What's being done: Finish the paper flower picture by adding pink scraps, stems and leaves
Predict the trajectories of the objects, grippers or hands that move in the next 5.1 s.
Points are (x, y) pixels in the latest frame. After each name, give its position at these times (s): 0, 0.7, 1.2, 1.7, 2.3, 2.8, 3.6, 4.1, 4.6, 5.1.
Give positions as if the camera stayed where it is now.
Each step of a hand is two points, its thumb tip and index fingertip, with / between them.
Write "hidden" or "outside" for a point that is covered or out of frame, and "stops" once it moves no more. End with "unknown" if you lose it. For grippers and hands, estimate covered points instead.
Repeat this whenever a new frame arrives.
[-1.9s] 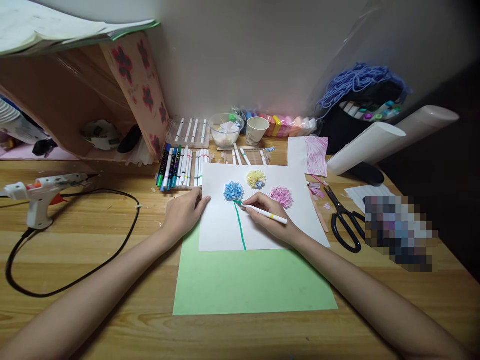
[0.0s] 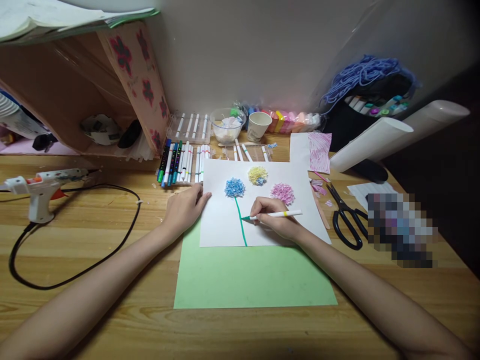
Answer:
white marker with green tip: (273, 215) (275, 220) (265, 211) (273, 217) (304, 214) (295, 226) (288, 212) (287, 210) stops
right hand: (256, 217)/(255, 220) (259, 226)/(258, 230) (252, 207)/(247, 203) (254, 217)/(253, 217) (288, 211)/(280, 211) (277, 223)/(273, 219) (276, 203)/(274, 203) stops

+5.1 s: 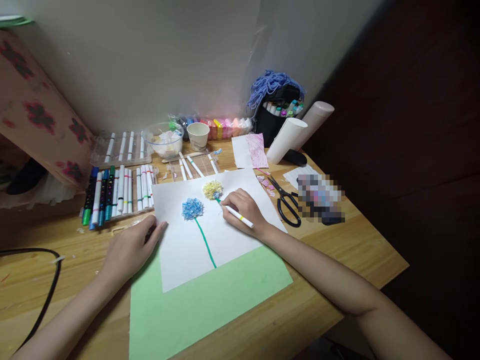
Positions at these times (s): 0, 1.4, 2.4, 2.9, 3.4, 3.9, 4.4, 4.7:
white marker with green tip: (236, 214) (247, 232) (259, 248) (255, 224) (255, 216) (244, 225) (248, 228) (243, 227)
white paper with flower picture: (215, 223) (215, 223) (215, 223) (217, 221) (217, 232) stops
right hand: (226, 208)/(225, 210) (233, 227)/(235, 230) (244, 252)/(247, 254) (236, 222)/(236, 224) (237, 213)/(239, 209) (236, 225)/(234, 222) (237, 225)/(235, 225) (235, 225)/(232, 226)

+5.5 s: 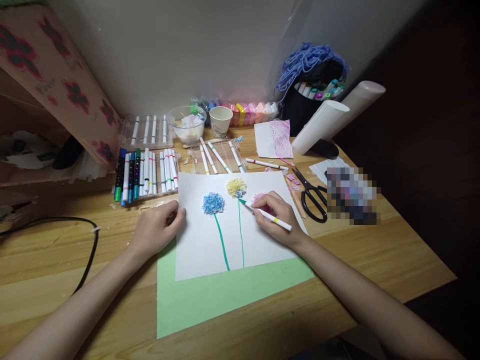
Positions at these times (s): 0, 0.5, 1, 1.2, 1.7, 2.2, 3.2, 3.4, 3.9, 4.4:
white marker with green tip: (267, 215) (269, 218) (268, 216) (268, 216) (269, 219) (272, 223) (272, 223) (273, 226) (272, 223) (266, 222)
white paper with flower picture: (239, 220) (239, 220) (239, 220) (239, 220) (239, 220) (239, 220) (239, 220) (239, 220) (240, 219) (230, 207)
left hand: (183, 211)/(169, 222) (183, 211)/(169, 222) (184, 210)/(170, 222) (184, 211)/(170, 222) (184, 211)/(171, 222) (184, 211)/(170, 222) (184, 210)/(170, 222) (184, 210)/(171, 222) (186, 210)/(170, 221) (177, 203)/(165, 215)
right hand: (256, 213)/(255, 212) (257, 213)/(256, 214) (256, 211)/(254, 212) (256, 212)/(255, 212) (258, 216)/(258, 216) (259, 218)/(259, 219) (261, 220)/(261, 221) (261, 221)/(261, 223) (260, 219)/(260, 220) (255, 221)/(252, 217)

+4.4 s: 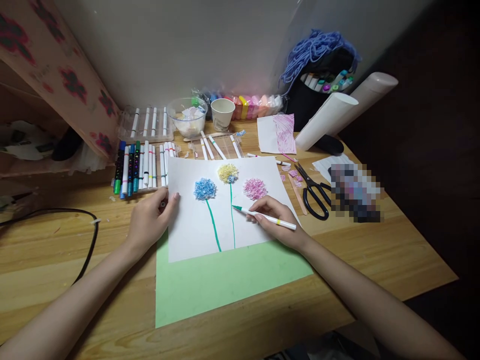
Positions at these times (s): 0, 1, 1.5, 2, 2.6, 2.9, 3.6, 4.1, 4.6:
white marker with green tip: (266, 218) (266, 216) (266, 219) (268, 222) (271, 234) (272, 237) (274, 232) (262, 208) (264, 212)
right hand: (255, 216)/(252, 213) (253, 215)/(254, 215) (255, 220)/(255, 220) (256, 225)/(256, 224) (259, 237)/(259, 235) (260, 241)/(260, 240) (261, 234)/(261, 233) (254, 209)/(251, 205) (254, 210)/(252, 209)

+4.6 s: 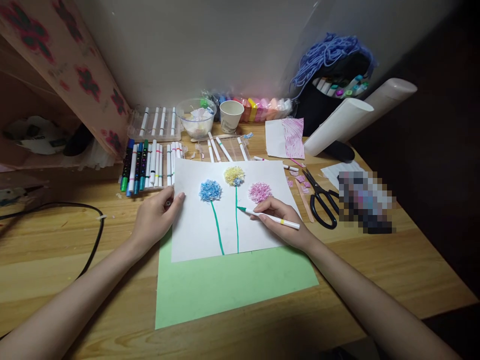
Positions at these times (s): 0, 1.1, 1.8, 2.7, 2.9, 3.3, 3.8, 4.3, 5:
white marker with green tip: (270, 217) (275, 233) (276, 245) (261, 203) (264, 205) (262, 204) (265, 210) (268, 213) (298, 222)
right hand: (259, 215)/(258, 213) (263, 234)/(263, 233) (266, 252)/(264, 251) (258, 206)/(250, 195) (259, 207)/(251, 197) (259, 208)/(250, 196) (261, 211)/(253, 204) (262, 213)/(256, 209) (283, 214)/(284, 221)

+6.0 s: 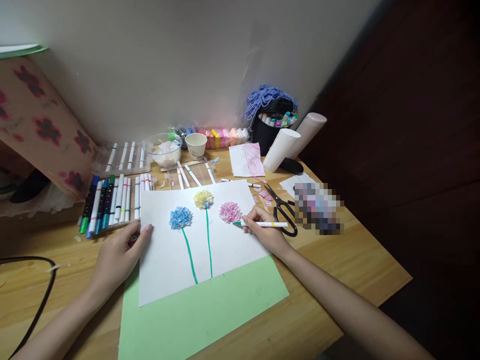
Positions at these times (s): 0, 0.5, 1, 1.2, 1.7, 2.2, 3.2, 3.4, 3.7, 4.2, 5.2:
white marker with green tip: (262, 224) (261, 226) (265, 228) (267, 232) (270, 235) (262, 227) (263, 226) (264, 225) (264, 226) (264, 225) (269, 233)
right hand: (243, 217)/(250, 226) (241, 220)/(247, 228) (245, 228)/(256, 237) (248, 236)/(260, 240) (251, 241)/(264, 243) (240, 223)/(244, 224) (242, 223)/(249, 228) (242, 223)/(250, 230) (242, 223)/(251, 232) (244, 225)/(254, 233) (248, 240)/(261, 245)

